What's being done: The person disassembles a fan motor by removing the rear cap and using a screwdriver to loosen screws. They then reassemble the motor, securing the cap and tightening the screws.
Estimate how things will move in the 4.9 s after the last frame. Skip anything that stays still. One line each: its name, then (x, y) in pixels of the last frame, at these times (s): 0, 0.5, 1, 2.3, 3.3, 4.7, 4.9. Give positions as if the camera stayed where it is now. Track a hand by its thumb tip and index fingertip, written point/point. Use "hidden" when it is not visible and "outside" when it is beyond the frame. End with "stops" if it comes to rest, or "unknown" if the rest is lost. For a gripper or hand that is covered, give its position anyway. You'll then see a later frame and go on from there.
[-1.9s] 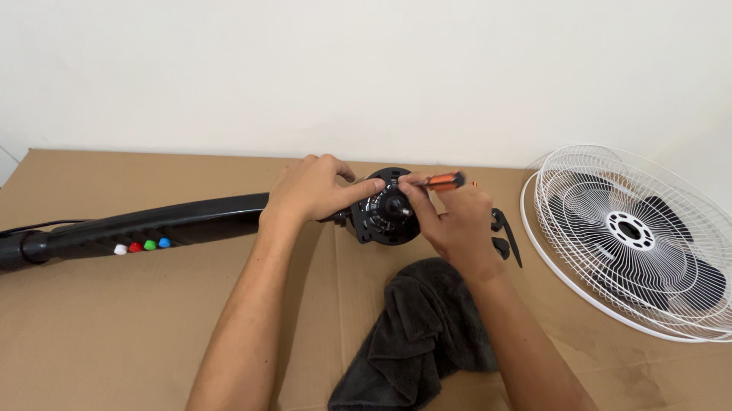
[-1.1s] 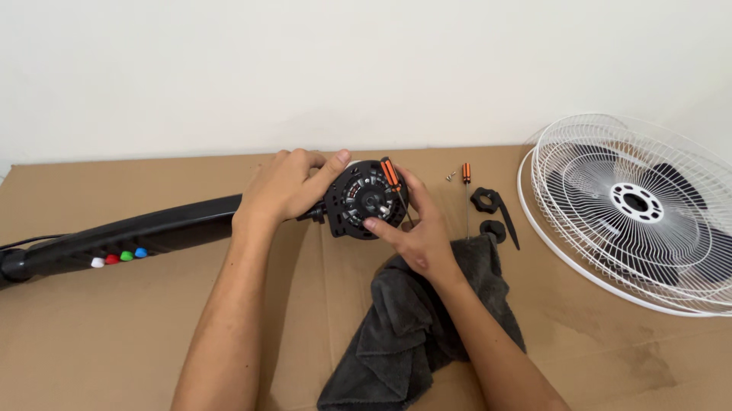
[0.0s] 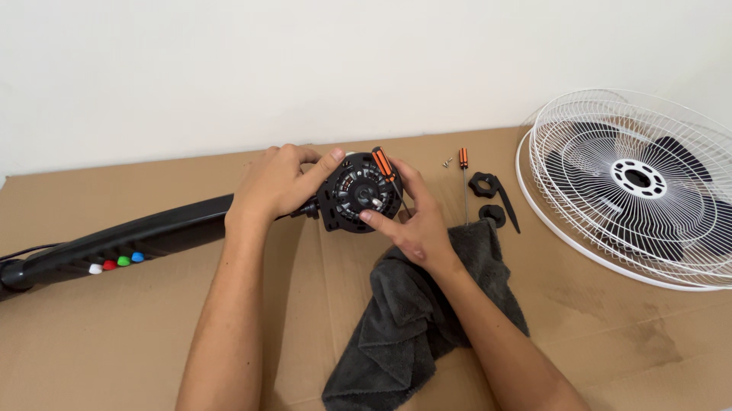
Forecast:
large orange and black screwdriver: (393, 183) (397, 182) (411, 163) (492, 134) (435, 156) (337, 186) (347, 194)
right hand: (362, 214)/(385, 158) (376, 206)/(391, 156) (392, 181)/(385, 162) (480, 146)/(461, 143) (446, 167)/(447, 167) (345, 198)/(348, 186) (346, 199)/(345, 190)

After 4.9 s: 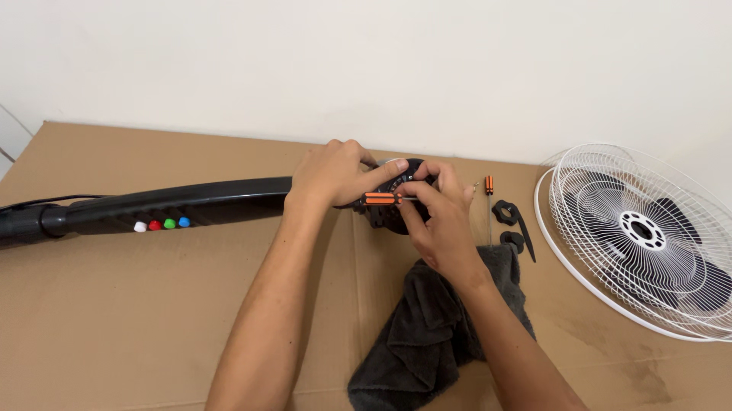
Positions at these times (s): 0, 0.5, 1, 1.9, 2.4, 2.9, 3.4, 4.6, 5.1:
large orange and black screwdriver: (401, 199) (391, 205) (403, 200) (448, 240) (445, 240) (429, 210) (419, 213) (430, 207) (435, 213)
right hand: (399, 203)/(400, 195) (396, 205)/(396, 196) (397, 209)/(403, 190) (426, 228)/(415, 217) (426, 227)/(416, 217) (420, 211)/(410, 206) (409, 213)/(407, 208) (406, 203)/(415, 210) (400, 204)/(412, 210)

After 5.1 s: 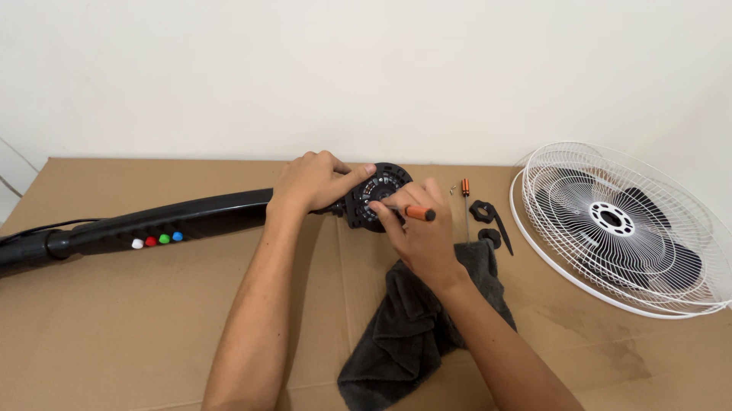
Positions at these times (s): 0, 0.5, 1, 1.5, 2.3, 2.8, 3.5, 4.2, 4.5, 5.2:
large orange and black screwdriver: (405, 210) (539, 155) (453, 173) (441, 177) (453, 164) (413, 198) (435, 166) (465, 189) (460, 191) (449, 195)
right hand: (372, 204)/(384, 209) (485, 149)/(465, 151) (458, 194)/(462, 194) (455, 194)/(457, 194) (443, 181)/(444, 179) (405, 204)/(407, 199) (401, 198)/(421, 181) (442, 191)/(439, 184) (440, 192)/(437, 189) (431, 192)/(425, 189)

